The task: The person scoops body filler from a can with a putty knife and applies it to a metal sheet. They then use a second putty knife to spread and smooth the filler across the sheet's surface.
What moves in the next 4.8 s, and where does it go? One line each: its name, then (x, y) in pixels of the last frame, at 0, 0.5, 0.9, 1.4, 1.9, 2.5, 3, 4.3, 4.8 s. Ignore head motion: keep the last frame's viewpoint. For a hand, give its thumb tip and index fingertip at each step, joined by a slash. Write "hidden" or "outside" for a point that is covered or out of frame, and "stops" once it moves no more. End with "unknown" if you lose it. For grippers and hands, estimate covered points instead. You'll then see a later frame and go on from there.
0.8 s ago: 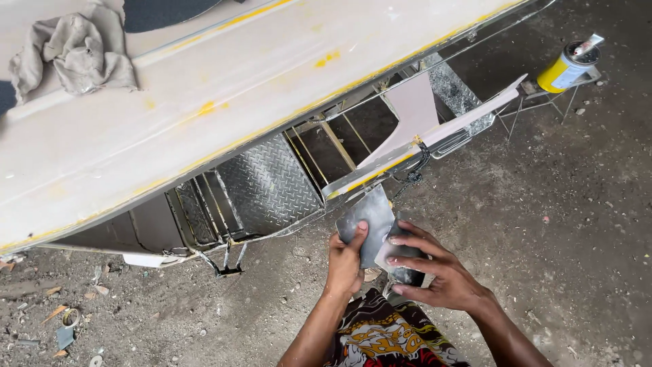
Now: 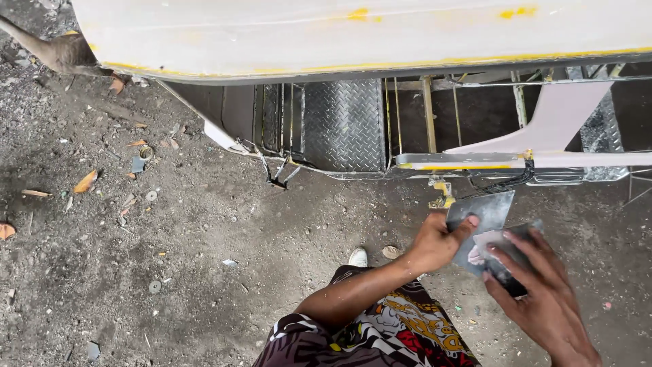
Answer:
wide gray metal putty scraper: (479, 226) (461, 230) (486, 217) (458, 231) (473, 217) (488, 217) (597, 190) (559, 197) (598, 178)
metal putty scraper with black grip: (509, 257) (527, 255) (485, 270) (520, 268) (504, 267) (565, 261) (613, 240) (629, 223) (614, 229)
left hand: (474, 220)/(468, 235) (453, 217)/(456, 226) (478, 224)/(483, 210) (450, 218)/(451, 224) (474, 214)/(468, 228) (478, 207)/(476, 215) (593, 191)/(577, 207) (554, 182)/(551, 187) (599, 177)/(583, 191)
right hand: (498, 277)/(503, 249) (499, 287)/(506, 261) (471, 287)/(472, 258) (497, 294)/(505, 263) (477, 294)/(483, 263) (523, 286)/(532, 256) (592, 267)/(593, 233) (602, 257)/(604, 225) (595, 258)/(596, 229)

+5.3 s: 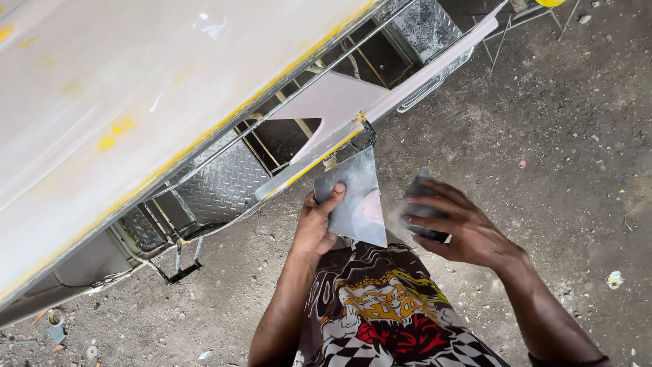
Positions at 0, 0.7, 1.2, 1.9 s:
wide gray metal putty scraper: (352, 200) (392, 175) (388, 197) (390, 203)
metal putty scraper with black grip: (424, 207) (430, 139) (391, 103) (395, 100)
left hand: (339, 189)/(342, 188) (386, 172)/(389, 170) (383, 195)/(390, 198) (385, 202)/(392, 209)
right hand: (413, 250)/(402, 222) (430, 161)/(426, 147) (383, 121)/(383, 107) (385, 115)/(387, 102)

